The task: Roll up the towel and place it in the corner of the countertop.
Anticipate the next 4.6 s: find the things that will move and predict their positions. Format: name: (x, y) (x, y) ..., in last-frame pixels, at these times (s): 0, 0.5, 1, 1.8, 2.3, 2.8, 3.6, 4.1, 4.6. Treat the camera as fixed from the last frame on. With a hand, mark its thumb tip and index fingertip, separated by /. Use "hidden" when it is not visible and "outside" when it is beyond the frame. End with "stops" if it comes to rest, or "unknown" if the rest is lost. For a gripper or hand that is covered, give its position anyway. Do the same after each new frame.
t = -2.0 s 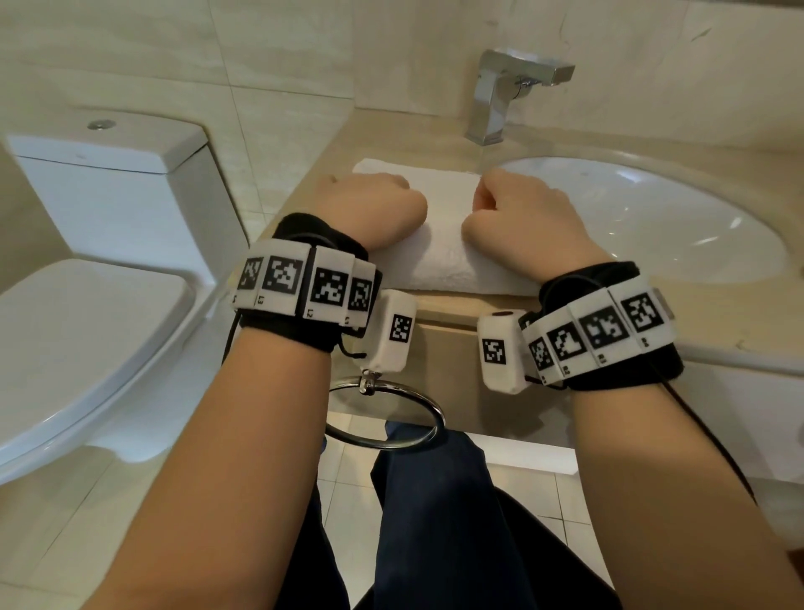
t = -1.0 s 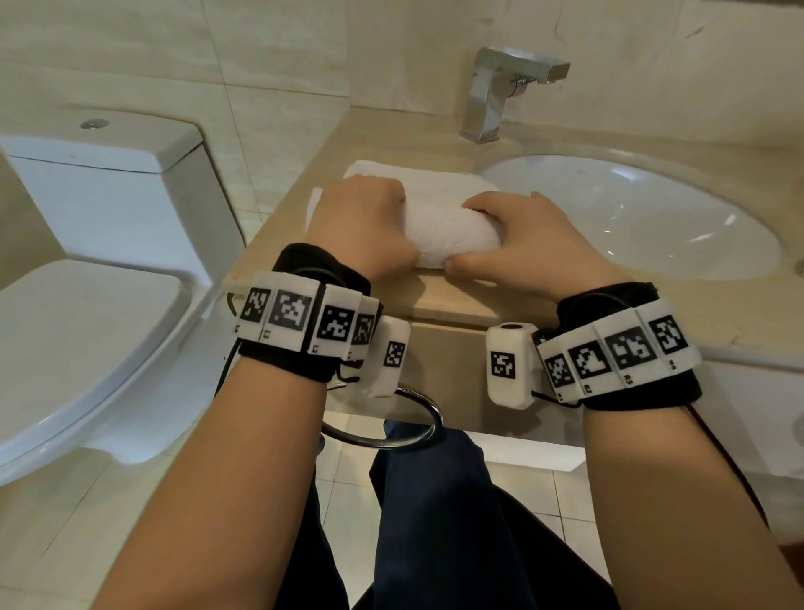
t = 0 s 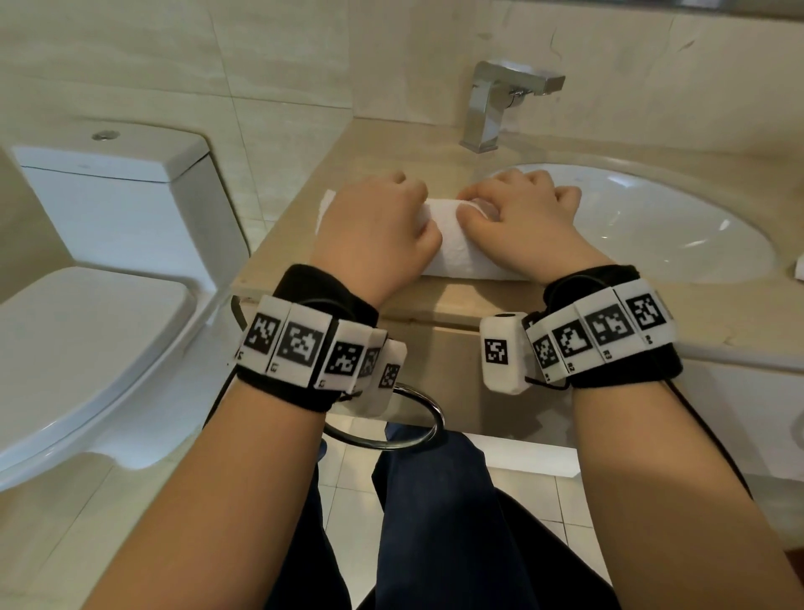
white towel with red logo: (437, 236) (430, 226) (448, 246) (441, 235) (445, 235) (447, 249) (543, 183) (644, 144) (693, 105)
left hand: (437, 205)/(422, 192) (424, 254)/(421, 207) (417, 258)/(417, 244) (422, 195)/(430, 199) (418, 246)/(422, 203) (404, 243)/(428, 213) (516, 166)/(513, 194) (644, 93)/(642, 132) (632, 72)/(616, 95)
right hand: (463, 201)/(457, 190) (451, 245)/(459, 190) (473, 258)/(464, 230) (475, 203)/(460, 187) (479, 187)/(466, 200) (464, 299)/(470, 248) (564, 235)/(589, 204) (662, 212)/(677, 188) (730, 157)/outside

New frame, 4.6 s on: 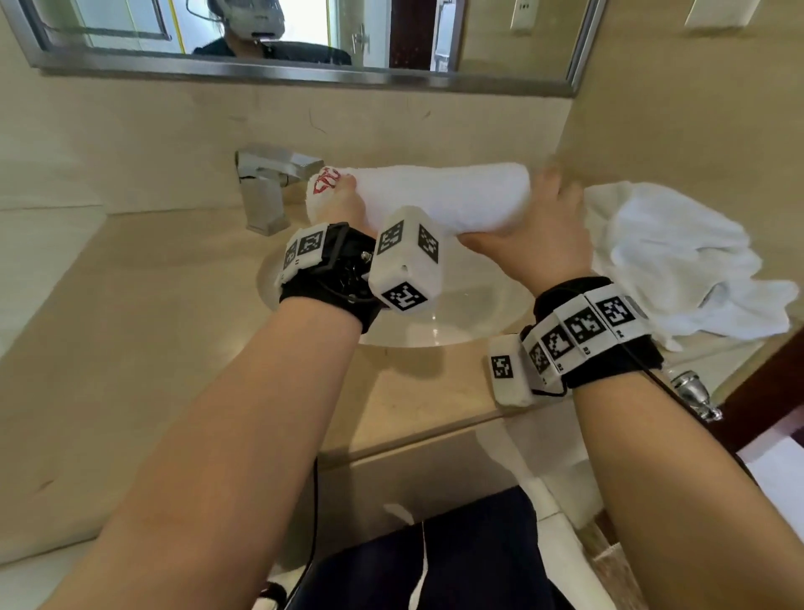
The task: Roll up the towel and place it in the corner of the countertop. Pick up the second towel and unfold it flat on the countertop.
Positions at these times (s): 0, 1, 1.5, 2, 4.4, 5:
white towel with red logo: (421, 196) (461, 167) (514, 162) (551, 159) (566, 199) (566, 199)
white towel with red flower logo: (678, 254) (678, 254) (678, 254) (678, 254) (678, 254) (644, 237)
left hand: (358, 175)/(359, 189) (424, 133)/(426, 176) unknown
right hand: (461, 239)/(539, 169) (511, 144)/(512, 169) unknown

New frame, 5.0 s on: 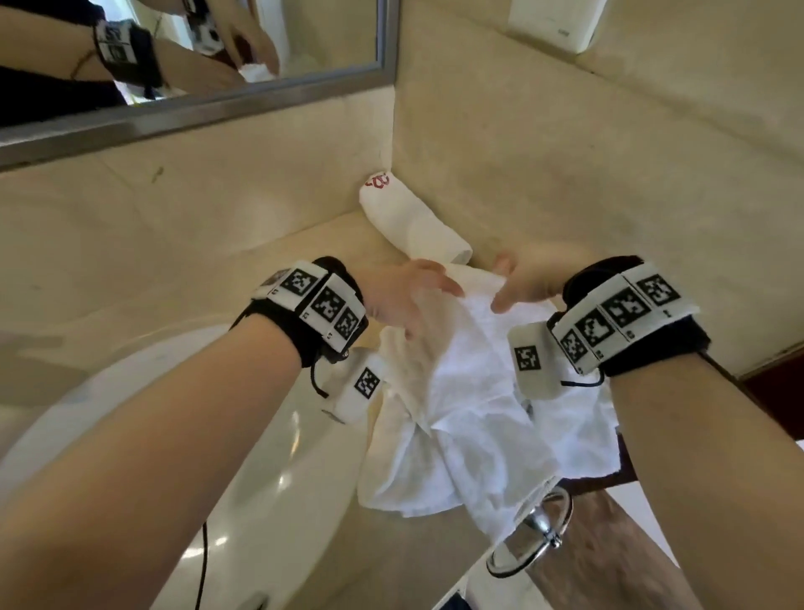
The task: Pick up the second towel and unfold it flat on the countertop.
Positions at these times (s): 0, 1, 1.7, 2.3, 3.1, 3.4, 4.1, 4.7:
white towel with red flower logo: (471, 390) (431, 487) hidden outside outside outside outside outside
left hand: (422, 332)/(460, 292) (325, 400)/(347, 366) unknown
right hand: (492, 308)/(499, 288) (455, 507)/(583, 331) outside outside outside outside outside outside

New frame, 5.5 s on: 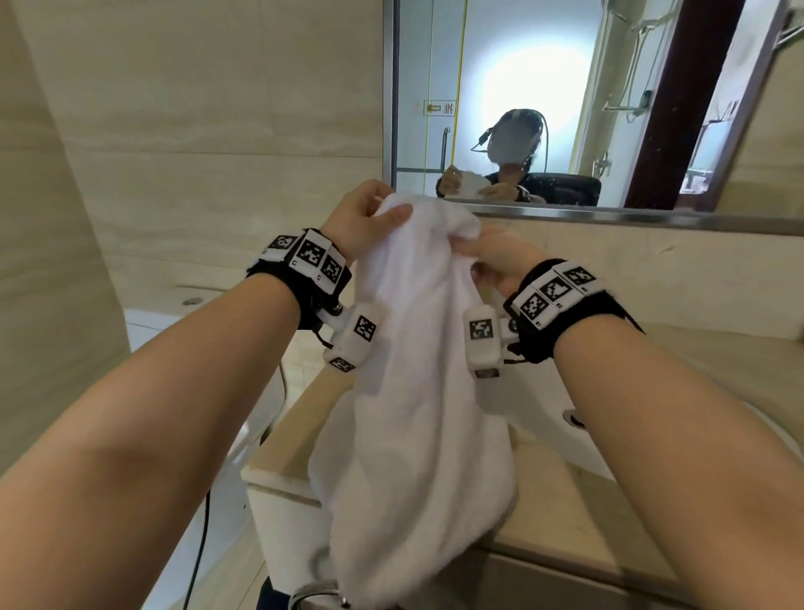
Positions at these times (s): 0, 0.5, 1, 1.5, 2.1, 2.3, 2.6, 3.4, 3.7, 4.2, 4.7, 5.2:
white towel with red flower logo: (417, 396) (410, 323) (477, 132) outside (435, 274) (427, 350) (419, 397) (416, 395) (415, 380) (401, 368) (414, 390) (404, 407)
left hand: (410, 208)/(398, 205) (380, 239)/(365, 241) outside outside (355, 99)/(352, 110) (361, 209)/(343, 206) (374, 275)/(369, 278) (357, 277)/(352, 275) (338, 240)/(332, 245) (379, 254)/(376, 240) (399, 300)/(394, 280) (396, 300)/(389, 302)
right hand: (446, 243)/(449, 242) (509, 130)/(504, 109) outside outside (550, 84)/(540, 87) (504, 196)/(512, 193) (473, 252)/(478, 246) (482, 258)/(485, 244) (473, 252)/(485, 251) (423, 279)/(455, 278) (437, 309)/(447, 307) (432, 298)/(449, 295)

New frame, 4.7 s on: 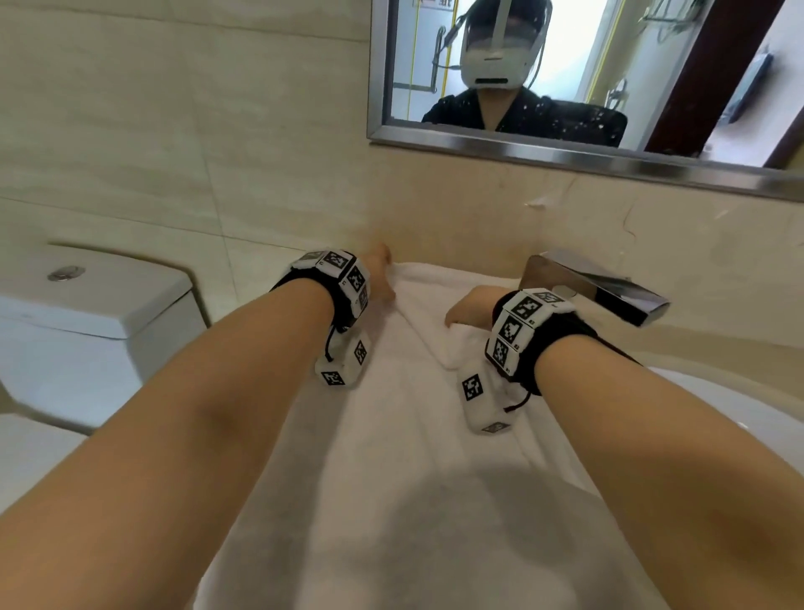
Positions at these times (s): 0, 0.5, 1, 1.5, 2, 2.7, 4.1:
white towel with red flower logo: (415, 440) (414, 530) (407, 572) (382, 546) (393, 525) outside outside
left hand: (393, 297)/(385, 261) (401, 330)/(386, 329) outside/(348, 545) outside/(305, 523) (311, 512)/(314, 465) outside outside
right hand: (455, 318)/(467, 310) (468, 330)/(491, 314) (554, 581)/(568, 502) outside/(586, 566) outside outside outside

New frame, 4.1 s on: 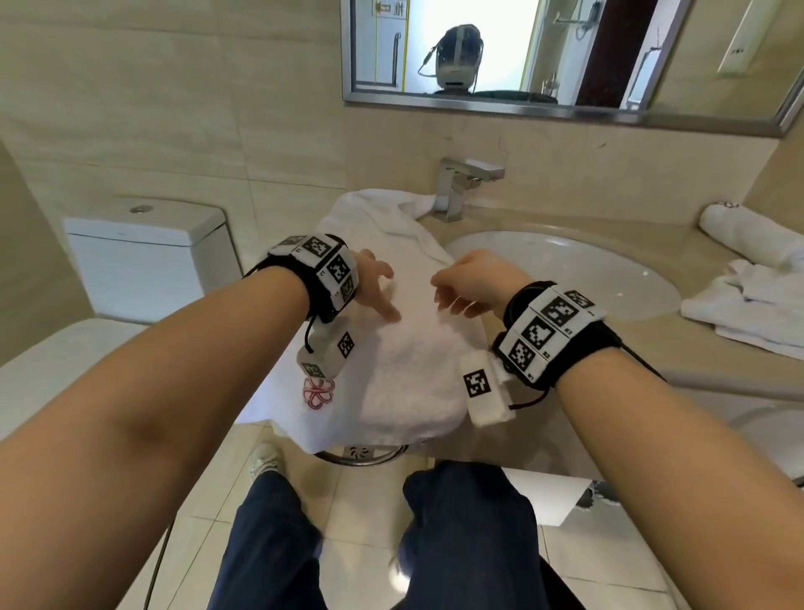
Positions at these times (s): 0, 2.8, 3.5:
white towel with red flower logo: (389, 330) (389, 292) (390, 292)
left hand: (400, 316)/(389, 273) (365, 211)/(352, 198) (363, 211)/(369, 201)

